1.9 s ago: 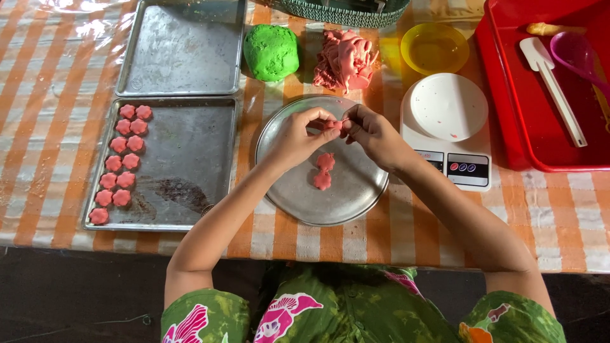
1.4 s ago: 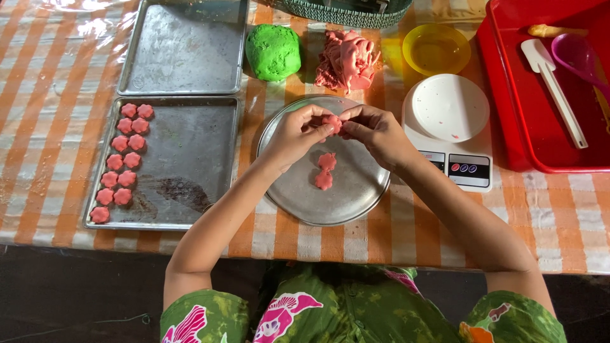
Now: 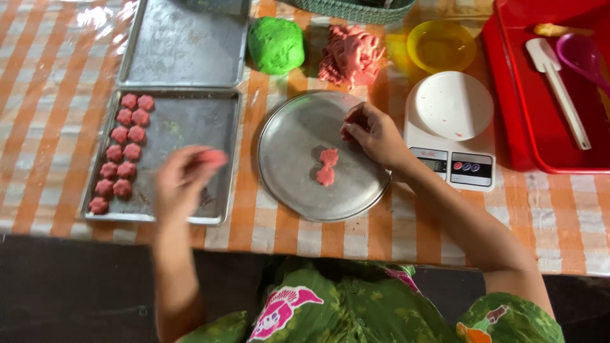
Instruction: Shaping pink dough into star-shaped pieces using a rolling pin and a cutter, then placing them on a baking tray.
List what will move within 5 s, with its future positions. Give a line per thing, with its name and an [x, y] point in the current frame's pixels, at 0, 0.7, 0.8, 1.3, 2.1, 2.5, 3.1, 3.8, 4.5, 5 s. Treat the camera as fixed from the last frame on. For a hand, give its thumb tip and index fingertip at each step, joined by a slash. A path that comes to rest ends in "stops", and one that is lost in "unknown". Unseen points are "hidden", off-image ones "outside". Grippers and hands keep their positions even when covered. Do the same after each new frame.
pink star-shaped dough piece: [213, 158] [118, 207] stops
pink star-shaped dough piece: [329, 157] [329, 157] [329, 157] [329, 157] [329, 157] [329, 157] [326, 154] [328, 135] [155, 98] [166, 103]
left hand: [222, 164]/[212, 149] [111, 208]/[103, 201] [109, 206]/[103, 202] [124, 207]/[106, 205] [122, 200]/[115, 195] [317, 162]/[326, 146] [328, 163]/[338, 149] [332, 136]/[336, 124] [150, 94]/[147, 85] [152, 91]/[149, 89]
right hand: [345, 128]/[344, 120] [348, 122]/[349, 120] [349, 122]/[348, 120] [348, 124]/[347, 121] [340, 152]/[330, 143] [342, 153]/[340, 150] [344, 147]/[340, 144] [333, 137]/[330, 137] [338, 135]/[337, 134] [340, 135]/[339, 138]

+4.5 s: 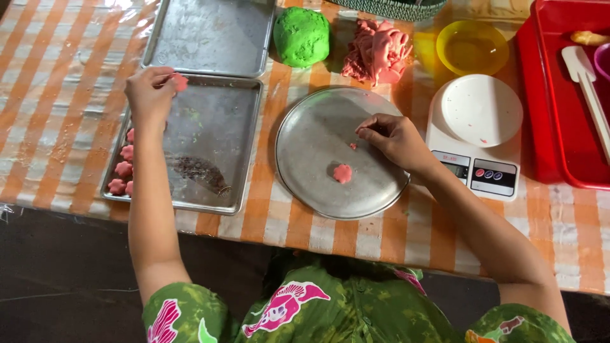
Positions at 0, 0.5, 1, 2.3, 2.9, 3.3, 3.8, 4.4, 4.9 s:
pink star-shaped dough piece: [342, 172] [342, 172] [342, 172] [344, 174] [348, 182] [234, 103] [257, 112] [338, 154] [194, 79]
left hand: [174, 78]/[172, 69] [175, 76]/[172, 73] [192, 88]/[181, 82] [346, 187]/[348, 166] [348, 189]/[356, 177] [245, 102]/[244, 100] [265, 116]/[257, 93] [339, 159]/[346, 132] [194, 81]/[191, 74]
right hand: [359, 132]/[358, 131] [361, 132]/[360, 135] [361, 132]/[358, 131] [357, 157]/[350, 154] [356, 152]/[351, 151] [355, 153]/[349, 149] [355, 144]/[348, 137] [344, 153]/[341, 150] [342, 155]/[335, 153]

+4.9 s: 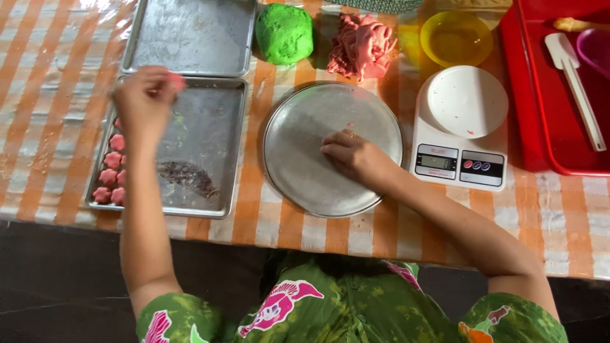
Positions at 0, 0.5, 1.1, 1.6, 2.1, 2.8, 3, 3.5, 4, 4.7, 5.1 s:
pink star-shaped dough piece: [174, 83] [158, 106] stops
white spatula: [576, 89] [576, 89] [576, 89] [576, 89] [576, 89] [573, 91] [573, 95] [576, 99] [584, 79] [384, 52] [380, 58]
ragged pile of pink dough: [362, 46] [362, 46] [362, 46] [359, 48] [368, 45] [360, 40] [366, 48] [368, 23] [357, 39] stops
left hand: [175, 84]/[171, 77] [152, 105]/[153, 99] [166, 101]/[154, 92] [334, 42]/[346, 27] [387, 77]/[380, 33] [375, 41]/[366, 20] [373, 36]/outside [379, 14]/outside [359, 29]/[360, 4] [348, 46]/[343, 50] [352, 55]/[336, 27]
right hand: [329, 154]/[323, 152] [323, 162]/[321, 155] [322, 159]/[323, 160] [380, 28]/[368, 18] [456, 40]/[445, 33] [584, 107]/[579, 112] [578, 112]/[583, 108] [579, 111]/[580, 108] [584, 86]/[600, 83] [384, 57]/[393, 39] [376, 63]/[385, 54]

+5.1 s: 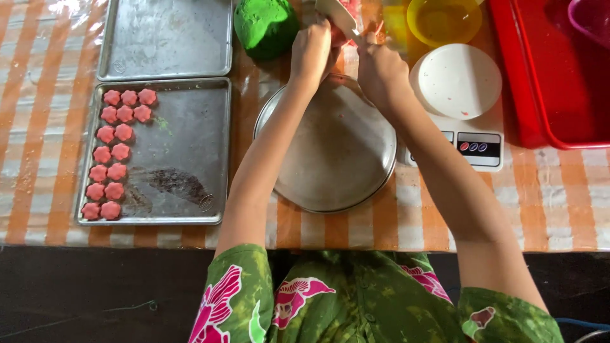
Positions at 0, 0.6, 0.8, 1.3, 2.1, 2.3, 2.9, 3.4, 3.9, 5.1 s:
white spatula: [365, 46] [361, 47] [360, 47] [359, 53] outside [582, 34] [596, 58] [590, 64] outside [526, 86]
lump of pink dough: hidden hidden hidden [310, 39] [433, 45] [473, 65] [493, 75] [493, 75] [477, 78] [476, 72]
left hand: [337, 44]/[317, 16] [331, 44]/[332, 51] [334, 48]/[330, 50] [321, 37]/[326, 31] [443, 41]/[439, 17] [491, 52]/[479, 41] [390, 85]/[417, 98] [410, 195]/[410, 178] [496, 99]/[485, 61] [471, 92]/[443, 106]
right hand: [362, 51]/[371, 40] [359, 55]/[366, 46] [359, 57]/[358, 51] [352, 74]/[345, 60] outside outside/[563, 4] [603, 30]/[584, 19] [605, 21]/[585, 15] outside [495, 92]/[494, 90]

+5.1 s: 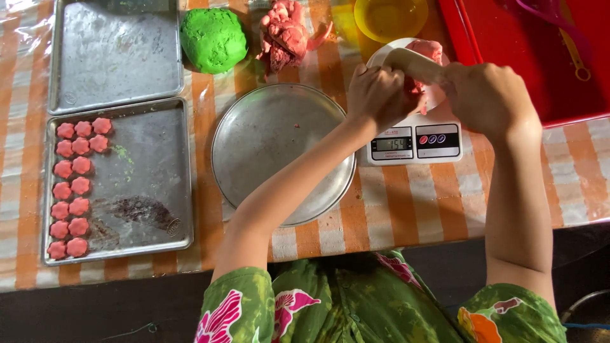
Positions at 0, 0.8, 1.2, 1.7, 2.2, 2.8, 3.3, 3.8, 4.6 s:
white spatula: [457, 80] [501, 52] [545, 53] [531, 75] [474, 45] stops
lump of pink dough: [423, 65] [429, 57] [429, 57] [429, 57] [422, 51] [339, 93] [292, 90] [276, 120] [311, 86]
left hand: [421, 85]/[398, 101] [271, 15]/outside outside/[256, 15] [114, 62]/[156, 51] [124, 152]/[162, 131] [235, 61]/[258, 11] [279, 67]/[290, 73] [237, 45]/[251, 101] [294, 71]/[312, 38]
right hand: [446, 82]/[446, 79] [495, 28]/[490, 49] [544, 34]/[544, 41] [513, 53]/[523, 64] [385, 81]/[412, 50] outside/[339, 73] [320, 30]/[291, 45] [293, 71]/[315, 112] outside/[321, 37]

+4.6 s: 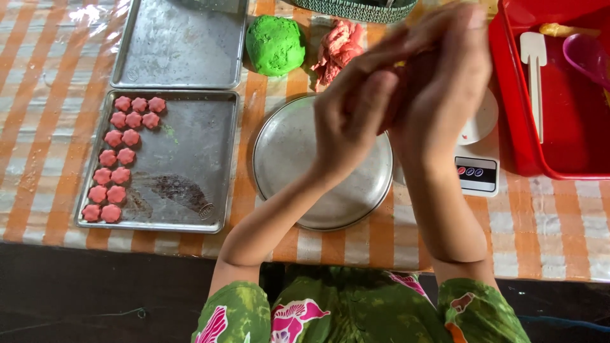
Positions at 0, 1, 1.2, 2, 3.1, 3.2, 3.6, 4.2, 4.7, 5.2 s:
lump of pink dough: [396, 93] [391, 123] [388, 111] [370, 132] [382, 107] [387, 100] [386, 118] [372, 123] [370, 64] [359, 123]
left hand: [387, 77]/[406, 52] [449, 162]/[405, 47] [380, 82]/[396, 79] [357, 91]/[392, 23] [417, 108]/[403, 32] [413, 97]/[398, 63] [380, 63]/[364, 108] [345, 73]/[384, 107] [329, 50]/[365, 34] [336, 63]/[350, 107]
right hand: [479, 15]/[420, 51] [445, 48]/[422, 47] [432, 63]/[430, 50] [398, 71]/[391, 96] [440, 29]/[405, 101] [472, 36]/[411, 80] [460, 5]/[417, 90] [502, 16]/[455, 10] [440, 17]/[414, 37] [425, 46]/[392, 109]

